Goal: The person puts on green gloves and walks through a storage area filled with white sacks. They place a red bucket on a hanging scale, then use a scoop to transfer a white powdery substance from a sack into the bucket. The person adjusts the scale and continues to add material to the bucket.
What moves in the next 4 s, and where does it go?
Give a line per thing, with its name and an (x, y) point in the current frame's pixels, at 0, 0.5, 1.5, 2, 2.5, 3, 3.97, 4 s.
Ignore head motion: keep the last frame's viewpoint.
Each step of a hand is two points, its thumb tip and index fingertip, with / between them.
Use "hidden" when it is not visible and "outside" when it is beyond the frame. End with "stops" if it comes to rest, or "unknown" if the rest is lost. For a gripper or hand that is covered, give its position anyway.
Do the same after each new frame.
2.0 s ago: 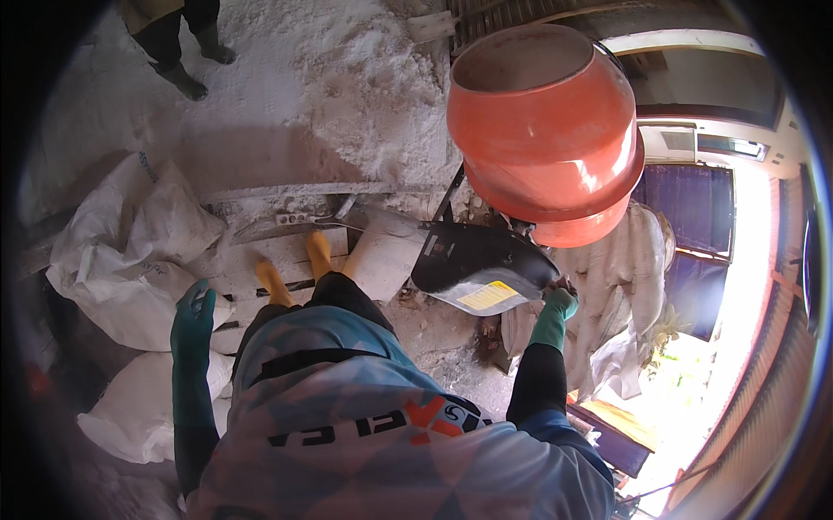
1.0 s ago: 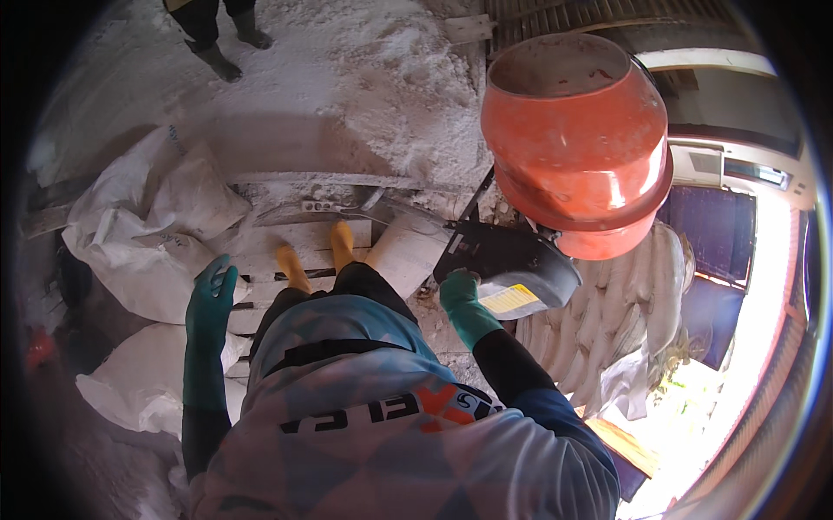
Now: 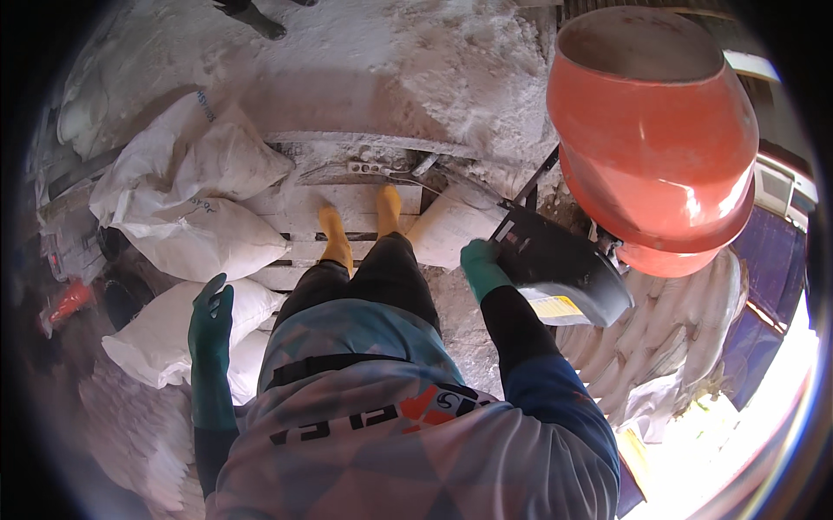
dirty white cleaning rag: (506, 263) (522, 259) (489, 308) (504, 295) (530, 307) (539, 313) (554, 315) (543, 313)
left hand: (229, 291)/(223, 278) (237, 246)/(235, 230) (229, 216)/(232, 198) (253, 195)/(255, 176) (283, 194)/(288, 169) (402, 227)/(415, 197) (520, 294)/(532, 268) (519, 292)/(531, 264)
right hand: (470, 253)/(472, 251) (511, 265)/(515, 260) (487, 302)/(491, 297) (499, 290)/(503, 287) (514, 297)/(519, 294) (531, 306)/(532, 304) (546, 307)/(548, 306) (539, 308)/(540, 306)

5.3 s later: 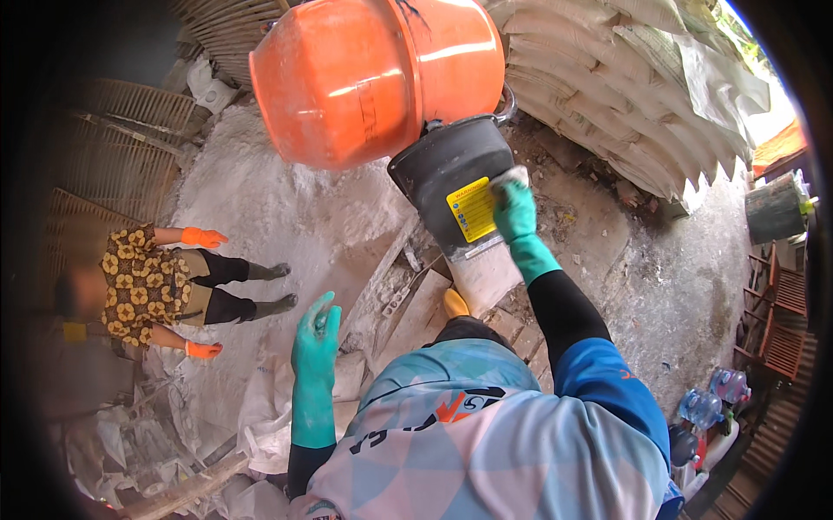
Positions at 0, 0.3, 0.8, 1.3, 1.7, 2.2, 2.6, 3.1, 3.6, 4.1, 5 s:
dirty white cleaning rag: (512, 178) (508, 240) (440, 200) (448, 248) (488, 238) (469, 235) (452, 232) (472, 244) (494, 232) (500, 220) hidden
left hand: (336, 314)/(330, 300) (339, 364)/(331, 348) (366, 452)/(359, 443) (421, 465)/(411, 462) (445, 461)/(430, 458) (471, 483)/(462, 480) (491, 481)/(479, 480) (548, 436)/(535, 439) (609, 432)/(599, 436) (611, 422)/(602, 425) (618, 419)/(611, 423)
right hand: (511, 203)/(505, 195) (498, 244)/(499, 244) (442, 215)/(435, 213) (457, 263)/(458, 262) (488, 249)/(484, 244) (525, 215)/(521, 209) (465, 238)/(462, 235) (490, 237)/(485, 237) (500, 231)/(498, 228) (505, 219)/(499, 219) (442, 255)/(437, 253)

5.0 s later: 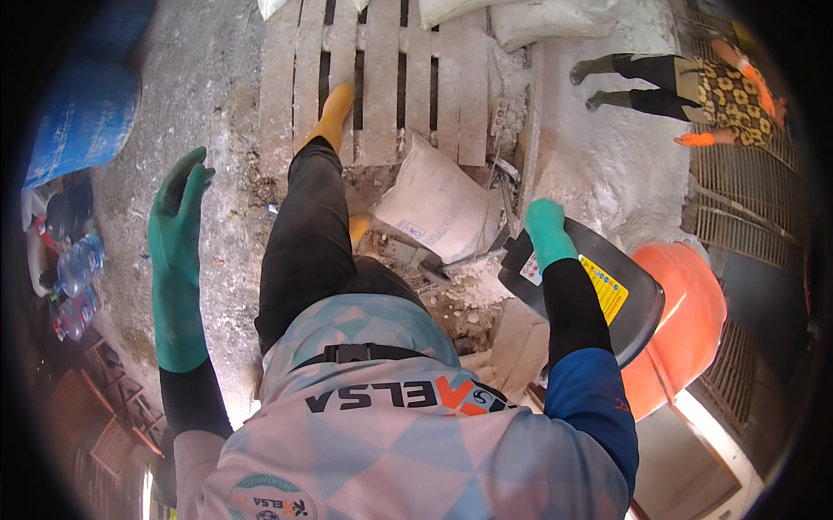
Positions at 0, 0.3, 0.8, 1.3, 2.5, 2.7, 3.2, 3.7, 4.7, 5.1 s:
dirty white cleaning rag: hidden hidden (483, 266) (535, 206) (574, 235) (634, 344) (574, 362) (488, 295) (540, 313) (572, 342)
left hand: (201, 168)/(202, 151) (204, 182)/(205, 167) (206, 141)/(207, 134) (239, 121)/(241, 108) (394, 83)/(399, 57) (419, 82)/(420, 59) (519, 121)/(521, 96) (515, 151)/(516, 121) (477, 130)/(479, 103) (459, 136)/(461, 104)
right hand: (535, 206)/(538, 205) (521, 217)/(525, 216) (489, 259)/(492, 260) (536, 216)/(531, 213) (569, 249)/(569, 246) (609, 336)/(626, 336) (567, 354)/(578, 356) (503, 296)/(501, 293) (535, 310)/(542, 310) (569, 335)/(575, 338)

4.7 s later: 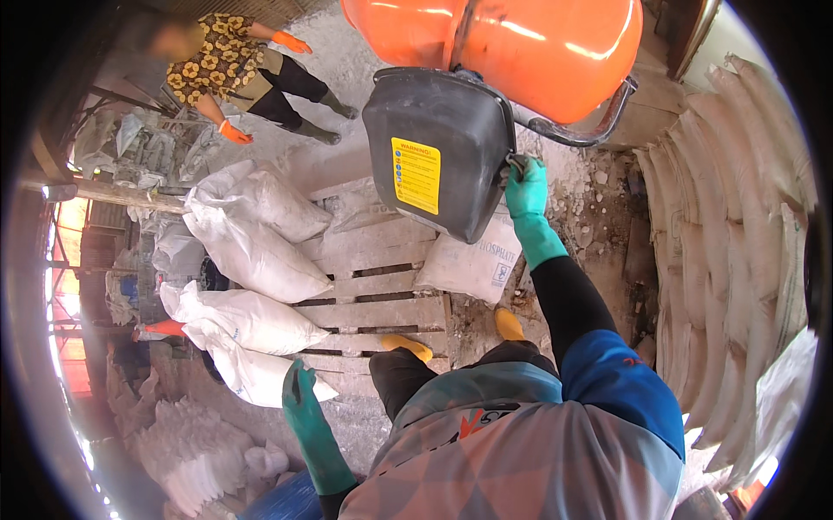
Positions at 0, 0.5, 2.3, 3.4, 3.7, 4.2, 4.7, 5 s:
dirty white cleaning rag: (518, 165) (509, 143) (504, 242) (505, 197) (519, 184) (506, 226) (482, 217) (504, 185)
left hand: (302, 375)/(299, 364) (307, 383)/(302, 373) (306, 376)/(299, 364) (302, 387)/(296, 375) (301, 400)/(295, 389) (309, 391)/(300, 379) (318, 379)/(311, 368) (319, 373)/(313, 362)
right hand: (515, 174)/(513, 164) (501, 153)/(502, 144) (509, 229)/(505, 229) (496, 195)/(501, 190) (517, 180)/(517, 181) (502, 216)/(499, 218) (473, 220)/(474, 219) (509, 170)/(511, 170)

